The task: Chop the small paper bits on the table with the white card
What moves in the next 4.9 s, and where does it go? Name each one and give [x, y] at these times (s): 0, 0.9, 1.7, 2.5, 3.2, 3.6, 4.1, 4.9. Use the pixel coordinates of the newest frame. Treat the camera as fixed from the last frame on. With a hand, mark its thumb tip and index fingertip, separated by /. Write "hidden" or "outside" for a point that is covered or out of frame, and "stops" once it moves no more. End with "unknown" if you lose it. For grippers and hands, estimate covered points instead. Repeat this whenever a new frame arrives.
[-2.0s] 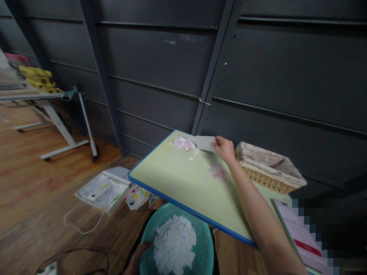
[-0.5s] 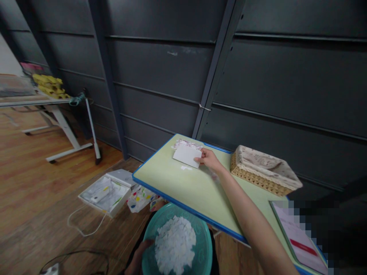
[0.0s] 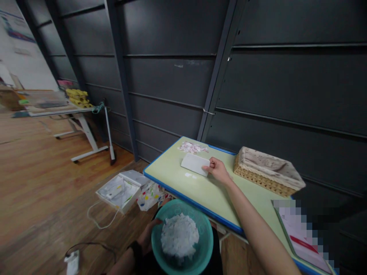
white card: [196, 163] [204, 175] [199, 179] [198, 189] [211, 182] [198, 188] [210, 153] [205, 148]
teal basin of paper scraps: [180, 230] [177, 220] [177, 222] [181, 230] [181, 230] [181, 231] [177, 229] [178, 229]
small clump of white paper bits: [190, 176] [192, 184] [189, 193] hidden hidden hidden hidden hidden
right hand: [203, 167]/[210, 167] [212, 179]/[211, 172] [208, 181]/[201, 172] [209, 191]/[201, 182] [220, 184]/[215, 176] [208, 188]/[205, 182] [215, 156]/[216, 157] [209, 150]/[211, 152]

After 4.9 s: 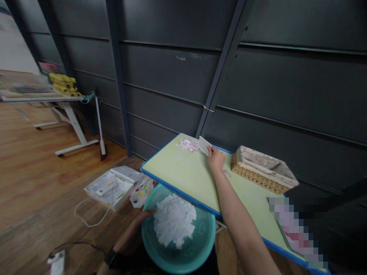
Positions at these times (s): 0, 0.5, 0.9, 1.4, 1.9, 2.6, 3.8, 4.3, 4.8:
left hand: [156, 213]/[161, 210] [157, 213]/[159, 215] [156, 213]/[159, 214] [156, 212]/[158, 217] [157, 211]/[163, 211] [156, 213]/[162, 208] stops
right hand: [209, 148]/[210, 150] [213, 148]/[214, 151] [209, 149]/[210, 150] [213, 149]/[215, 151] [213, 149]/[215, 151] [216, 148]/[218, 151] [212, 149]/[214, 153] [216, 148]/[218, 153] [213, 148]/[214, 153]

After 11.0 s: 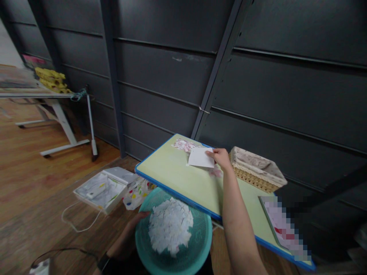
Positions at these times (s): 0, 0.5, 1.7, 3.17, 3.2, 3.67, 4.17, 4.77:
white card: [201, 157] [200, 157] [198, 158] [203, 150] [203, 150] [201, 152] [200, 150] [196, 151]

